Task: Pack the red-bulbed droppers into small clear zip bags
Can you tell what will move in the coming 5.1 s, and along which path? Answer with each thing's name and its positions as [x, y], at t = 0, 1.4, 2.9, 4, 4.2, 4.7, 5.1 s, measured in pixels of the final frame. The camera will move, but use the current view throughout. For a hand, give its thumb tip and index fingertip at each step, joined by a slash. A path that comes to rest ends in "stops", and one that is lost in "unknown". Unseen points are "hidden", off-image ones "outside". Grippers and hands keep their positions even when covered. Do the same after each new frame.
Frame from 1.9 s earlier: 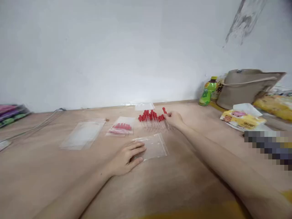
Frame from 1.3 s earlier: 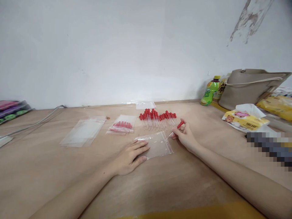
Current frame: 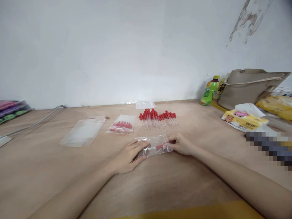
red-bulbed dropper: [177, 120] [177, 120] [165, 141] [155, 150] stops
red-bulbed dropper: hidden hidden [176, 120] [176, 120] [174, 121] [171, 117] [177, 130]
left hand: [145, 157]/[152, 144] [144, 158]/[152, 150] [144, 159]/[151, 144] [144, 159]/[152, 146] unknown
right hand: [164, 147]/[163, 147] [170, 124]/[172, 124] [172, 135]/[172, 134] [172, 125]/[172, 126] [168, 119]/[171, 120] [169, 116]/[170, 119] [175, 129]/[181, 122]

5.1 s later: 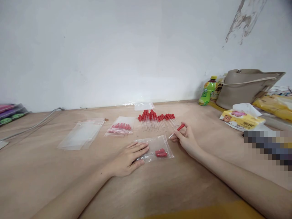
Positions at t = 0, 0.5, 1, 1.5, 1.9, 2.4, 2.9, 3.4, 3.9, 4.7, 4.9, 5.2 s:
red-bulbed dropper: [176, 131] [160, 147] [153, 149] stops
red-bulbed dropper: [175, 121] [175, 121] [175, 121] [175, 121] [175, 120] [177, 128] [164, 139] [154, 144] [153, 147] stops
red-bulbed dropper: hidden hidden hidden hidden hidden [173, 121] [173, 121] [173, 121] [173, 121] [179, 121] [179, 128] [176, 131]
right hand: [175, 130]/[180, 123] [169, 146]/[165, 146] [163, 145]/[162, 147] [178, 119]/[179, 117] [172, 120]/[174, 119] [176, 125]/[182, 116] [169, 136]/[171, 134] [162, 140]/[160, 143] [172, 127]/[172, 126] [177, 119]/[178, 115] [177, 124]/[180, 115] [175, 127]/[180, 124]

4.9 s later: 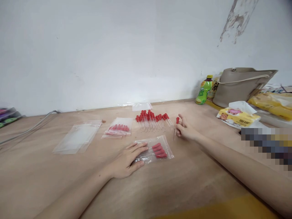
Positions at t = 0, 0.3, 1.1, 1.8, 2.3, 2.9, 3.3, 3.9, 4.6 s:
small clear zip bag: [154, 149] [153, 149] [153, 149] [151, 149] [153, 149] [151, 151] [141, 161] [144, 154] [131, 121]
stack of zip bags filled with droppers: [118, 128] [118, 128] [118, 128] [118, 128] [118, 128] [119, 128] [114, 128] [112, 130] [112, 130]
red-bulbed dropper: [176, 128] [173, 131] [161, 141] [149, 145] [149, 145] hidden hidden hidden hidden
left hand: [143, 162]/[149, 149] [143, 162]/[149, 148] [143, 162]/[149, 144] [143, 162]/[150, 146] [143, 162]/[150, 148] [122, 136]/[124, 127] [120, 135]/[120, 128] [133, 162]/[140, 148] [91, 137]/[86, 141]
right hand: [175, 124]/[178, 115] [172, 127]/[177, 124] [166, 143]/[164, 139] [160, 141]/[158, 145] [167, 142]/[161, 142] [169, 146]/[159, 145] [159, 160]/[150, 162] [161, 151]/[150, 148] [142, 123]/[137, 120]

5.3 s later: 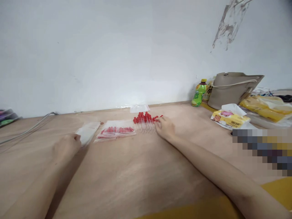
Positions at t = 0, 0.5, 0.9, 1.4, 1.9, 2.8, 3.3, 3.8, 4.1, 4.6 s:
small clear zip bag: [80, 136] [142, 148] [147, 150] [148, 149] stops
red-bulbed dropper: [165, 122] [165, 122] [165, 122] [171, 130] [161, 141] [151, 155] stops
red-bulbed dropper: hidden hidden hidden hidden [166, 123] [166, 123] [166, 123] [168, 121] [173, 131] [162, 144]
left hand: [80, 135]/[79, 137] [138, 160]/[143, 153] [140, 164]/[147, 153] [139, 160]/[146, 150] [139, 159]/[145, 147] [141, 161]/[146, 150] [140, 160]/[144, 156] [139, 160]/[146, 155] [140, 161]/[147, 154] [140, 161]/[147, 149]
right hand: [156, 122]/[155, 121] [163, 121]/[166, 123] [164, 119]/[166, 123] [168, 128]/[176, 118] [168, 137]/[168, 136] [164, 155]/[163, 157] [169, 121]/[170, 120] [167, 120]/[167, 116] [174, 128]/[176, 121] [169, 140]/[167, 138]

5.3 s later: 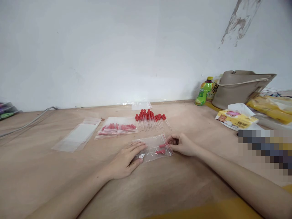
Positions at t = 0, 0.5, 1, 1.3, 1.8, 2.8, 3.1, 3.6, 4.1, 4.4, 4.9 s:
red-bulbed dropper: [157, 147] [153, 152] stops
red-bulbed dropper: [167, 121] [167, 121] [167, 121] [165, 121] [170, 117] [163, 141] [157, 147] [153, 149] stops
red-bulbed dropper: hidden hidden hidden hidden [165, 122] [165, 122] [165, 122] [165, 122] [167, 122] [173, 118] [173, 132]
left hand: [142, 159]/[148, 147] [142, 160]/[149, 147] [141, 160]/[144, 152] [141, 159]/[144, 152] [142, 160]/[146, 151] [141, 160]/[146, 145] [142, 160]/[147, 145] [142, 160]/[146, 150] [142, 160]/[146, 148] [141, 160]/[146, 146] [141, 160]/[148, 147]
right hand: [165, 147]/[166, 147] [165, 145]/[161, 145] [166, 119]/[168, 120] [163, 119]/[166, 122] [170, 113]/[170, 117] [169, 139]/[169, 137] [165, 145]/[164, 146] [169, 130]/[169, 130] [167, 121]/[168, 117] [171, 122]/[173, 112] [173, 129]/[177, 123]

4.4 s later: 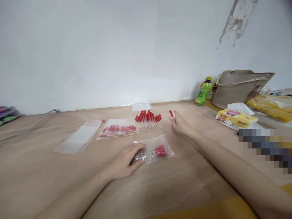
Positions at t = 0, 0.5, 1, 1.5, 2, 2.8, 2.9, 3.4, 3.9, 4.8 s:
red-bulbed dropper: [173, 119] [174, 132] [159, 145] [153, 147] stops
red-bulbed dropper: hidden [162, 121] [162, 121] [162, 121] [162, 121] [174, 119] [175, 125] [178, 132] [173, 135] [164, 141]
right hand: [172, 122]/[173, 113] [173, 129]/[178, 124] [167, 143]/[164, 141] [167, 133]/[167, 132] [163, 119]/[164, 120] [171, 120]/[179, 111] [173, 124]/[182, 114] [178, 128]/[184, 125] [176, 130]/[178, 130] [170, 142]/[167, 141]

